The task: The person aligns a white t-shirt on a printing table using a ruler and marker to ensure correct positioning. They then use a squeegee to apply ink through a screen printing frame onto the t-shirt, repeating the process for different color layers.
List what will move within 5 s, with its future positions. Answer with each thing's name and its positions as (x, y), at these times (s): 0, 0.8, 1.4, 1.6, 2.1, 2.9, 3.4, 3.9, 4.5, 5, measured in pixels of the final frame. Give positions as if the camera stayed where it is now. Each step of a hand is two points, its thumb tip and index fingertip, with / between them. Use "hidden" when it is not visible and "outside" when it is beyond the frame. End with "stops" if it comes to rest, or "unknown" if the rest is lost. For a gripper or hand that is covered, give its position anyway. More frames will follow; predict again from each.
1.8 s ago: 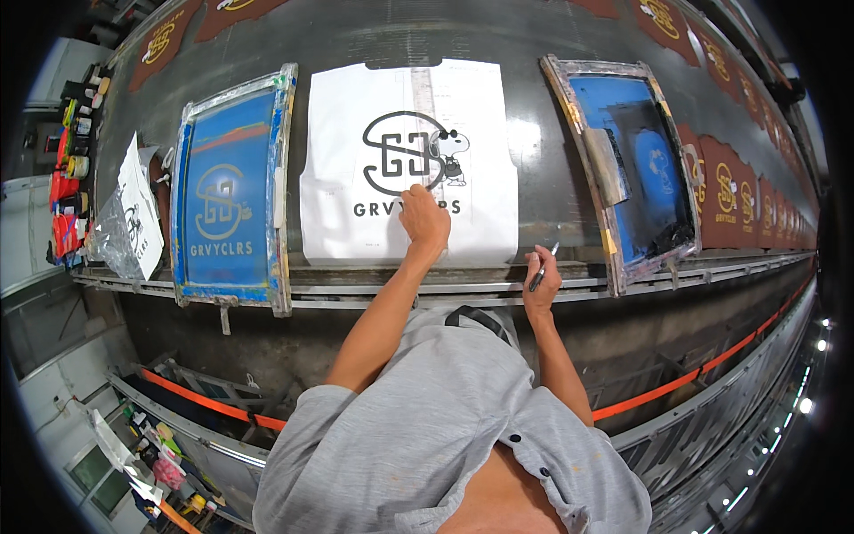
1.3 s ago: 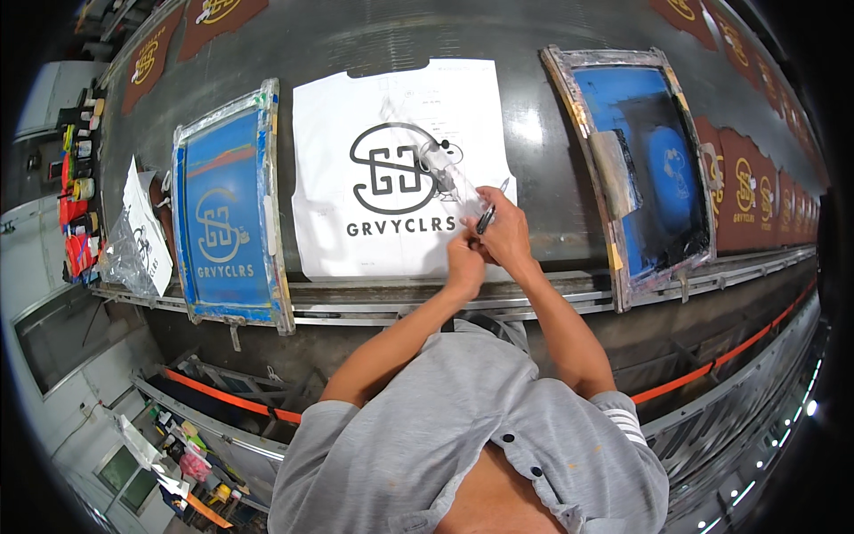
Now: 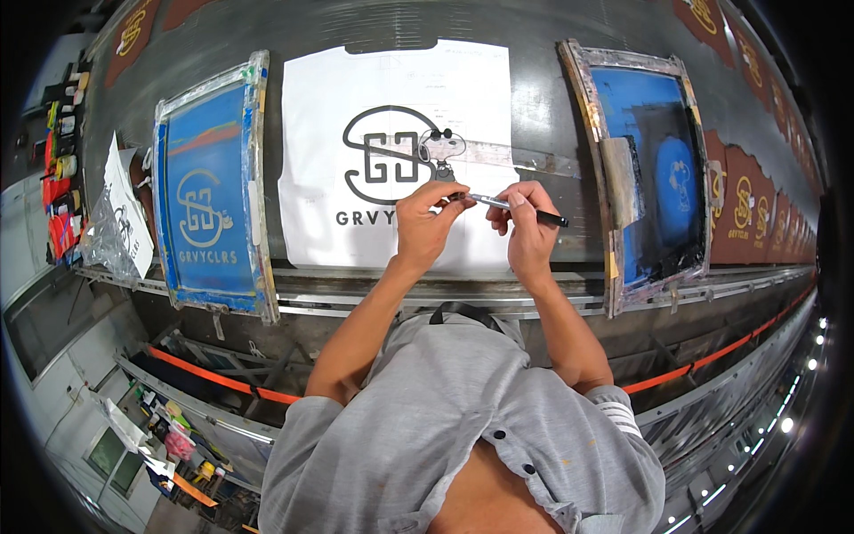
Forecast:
clear plastic ruler: (467, 152) (467, 152) (479, 149) (483, 148) (479, 142) (480, 142) (480, 139) (479, 137) (479, 141) (476, 133)
black and silver marker: (515, 208) (498, 217) (532, 165) (534, 171) (544, 170) (552, 169) (545, 167) (546, 169) (547, 172) (554, 172)
left hand: (462, 200)/(467, 187) (482, 250)/(489, 259) (446, 198)/(418, 158) (472, 195)/(445, 153) (471, 185)/(436, 148) unknown
right hand: (513, 194)/(502, 199) (482, 223)/(479, 231) (559, 170)/(550, 145) (557, 170)/(554, 144) (545, 165)/(554, 141) stops

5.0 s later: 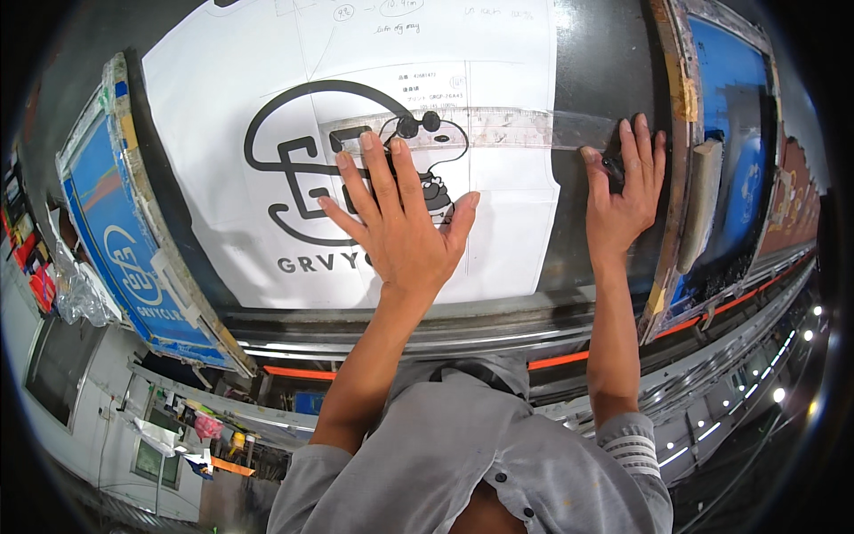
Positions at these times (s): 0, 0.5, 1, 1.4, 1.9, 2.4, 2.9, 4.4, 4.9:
clear plastic ruler: (491, 128) (491, 124) (497, 119) (503, 129) (497, 234) (490, 236) (490, 237) (469, 231) (450, 196)
black and silver marker: (608, 168) (612, 169) (618, 166) (593, 150) (565, 253) (567, 266) (570, 259) (532, 237) (526, 206)
left hand: (470, 193)/(395, 142) (472, 194)/(395, 141) (481, 191)/(405, 138) (466, 201)/(402, 151) (463, 287)/(414, 249) (474, 292)/(419, 252) (473, 290)/(412, 253) (423, 258)/(380, 228) (377, 188)/(370, 167)
right hand: (588, 151)/(621, 123) (593, 150)/(623, 123) (601, 148)/(626, 121) (585, 150)/(622, 129) (556, 248)/(590, 227) (556, 245)/(591, 224) (559, 242)/(587, 223) (526, 237)/(555, 215) (526, 219)/(543, 210)

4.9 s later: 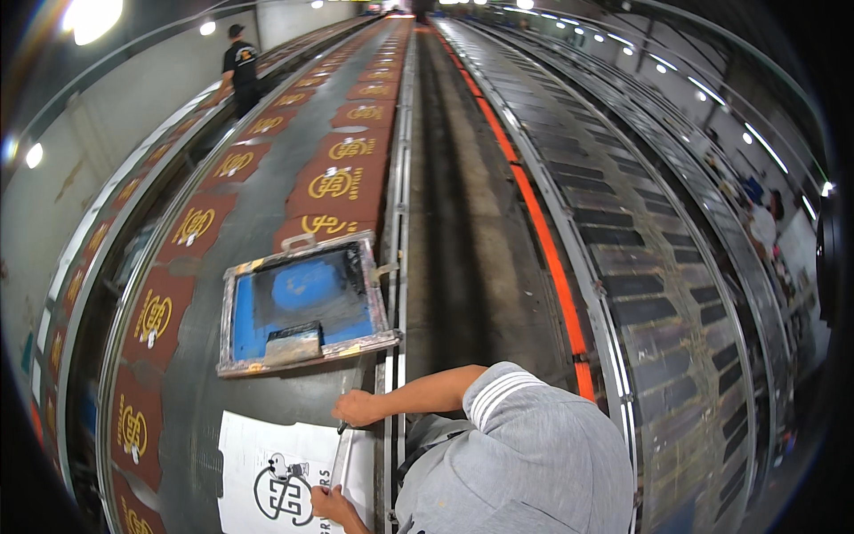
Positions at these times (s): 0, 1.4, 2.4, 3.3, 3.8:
clear plastic ruler: (342, 461) (346, 403) hidden (366, 182) (306, 271)
black and silver marker: (343, 425) hidden (402, 382) (426, 234) (358, 282)
blue screen frame with black ink: (304, 303) (304, 303) (304, 303) (300, 315) (197, 356)
ink-stained squeegee: (294, 344) (294, 344) (294, 344) (276, 341) (157, 415)
left hand: (340, 493)/(326, 492) (429, 507)/(403, 513) (353, 491)/(350, 486) (295, 342)/(285, 350) (145, 424)/(145, 424)
right hand: (353, 423)/(347, 414) (409, 415)/(406, 409) (380, 383)/(370, 369) (399, 216)/(394, 213) (359, 290)/(356, 281)

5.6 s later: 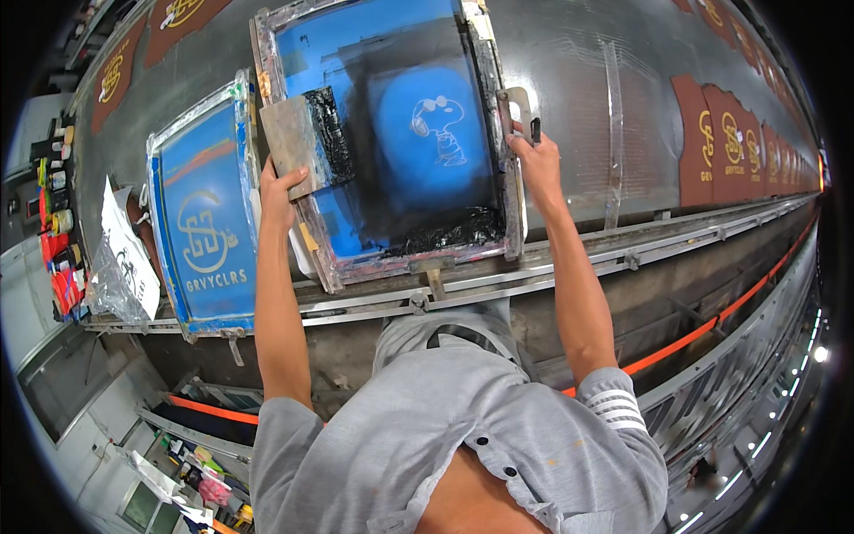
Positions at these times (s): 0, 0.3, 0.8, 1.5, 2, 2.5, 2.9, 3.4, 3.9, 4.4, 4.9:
black and silver marker: (535, 132) (541, 124) (530, 140) (515, 142) (528, 137) (528, 133) (528, 134) (528, 135) (523, 136) (521, 136) (532, 119)
right hand: (513, 138)/(515, 125) (513, 137)/(512, 127) (511, 146)/(514, 134) (502, 144)/(504, 141) (509, 142)/(509, 137) (509, 140)/(508, 135) (510, 140)/(511, 136) (510, 143)/(509, 137) (506, 143)/(507, 140) (506, 143)/(506, 138) (520, 136)/(522, 134)

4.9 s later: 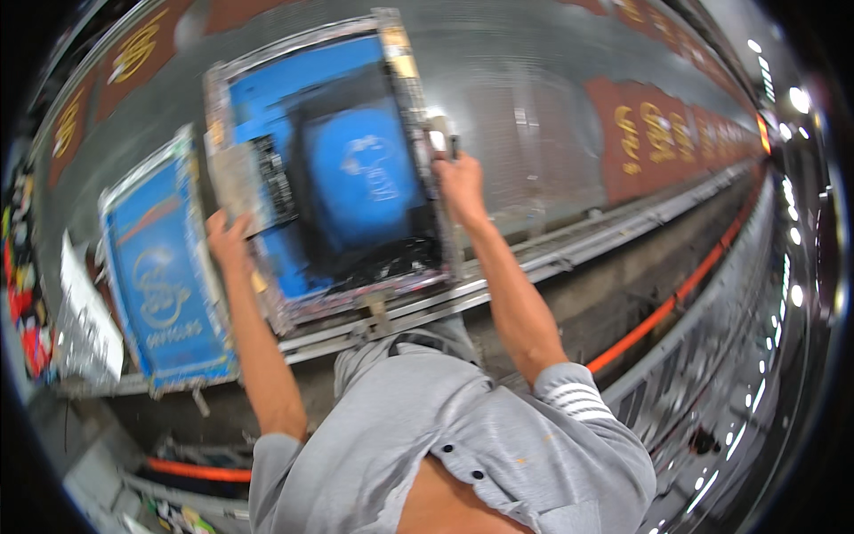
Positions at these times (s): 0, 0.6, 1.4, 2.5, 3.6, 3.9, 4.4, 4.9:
blue screen frame with black ink: (331, 171) (545, 143) (560, 148) (580, 150) stops
ink-stained squeegee: (252, 184) (514, 135) (553, 147) stops
blue screen frame with GRVYCLRS logo: (166, 267) (166, 267) (166, 267) (181, 277) (329, 175) stops
left hand: (250, 212)/(238, 201) (514, 153)/(501, 132) (512, 194)/(502, 175) (146, 320)/(156, 310) (281, 275)/(260, 267) (280, 278)/(259, 268) (279, 280)/(258, 271) (250, 268)/(234, 277)
right hand: (443, 164)/(446, 162) (624, 150)/(624, 155) (652, 150)/(654, 157) (219, 261)/(224, 255) (435, 154)/(443, 157) (427, 158)/(440, 160) (428, 160)/(443, 161) (431, 157)/(449, 163)

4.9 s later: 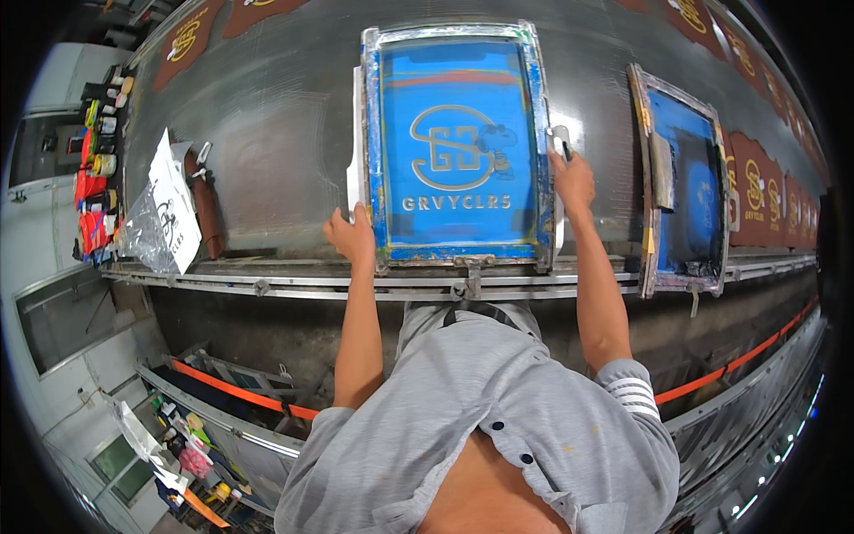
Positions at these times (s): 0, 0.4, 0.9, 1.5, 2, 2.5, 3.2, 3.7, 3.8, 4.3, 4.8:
black and silver marker: (567, 152) (588, 191) (581, 124) (593, 115) (458, 82) (335, 77) (589, 212) (577, 209) (579, 209) (587, 211) (593, 217)
white t-shirt template with logo: (355, 174) (355, 174) (355, 174) (355, 174) (355, 174) (355, 174) (452, 156) (451, 153) (451, 156) (449, 162) (453, 168)
blue screen frame with GRVYCLRS logo: (456, 147) (459, 147) (458, 145) (459, 141) (278, 109) (261, 111) stops
left hand: (360, 205)/(339, 211) (357, 198)/(350, 204) (359, 190)/(344, 193) (384, 200)/(370, 191) (224, 186)/(222, 190) (371, 233)/(349, 222) (371, 204)/(363, 208) (363, 192)/(357, 187) (363, 187)/(355, 184) (350, 181)/(344, 179) (348, 181)/(343, 178)
right hand: (555, 150)/(568, 161) (575, 186)/(571, 195) (559, 129)/(567, 136) (567, 125)/(583, 126) (363, 87)/(369, 84) (315, 94)/(330, 93) (566, 215)/(573, 221) (557, 215)/(572, 219) (558, 214)/(572, 219) (566, 208)/(568, 219) (574, 215)/(584, 225)

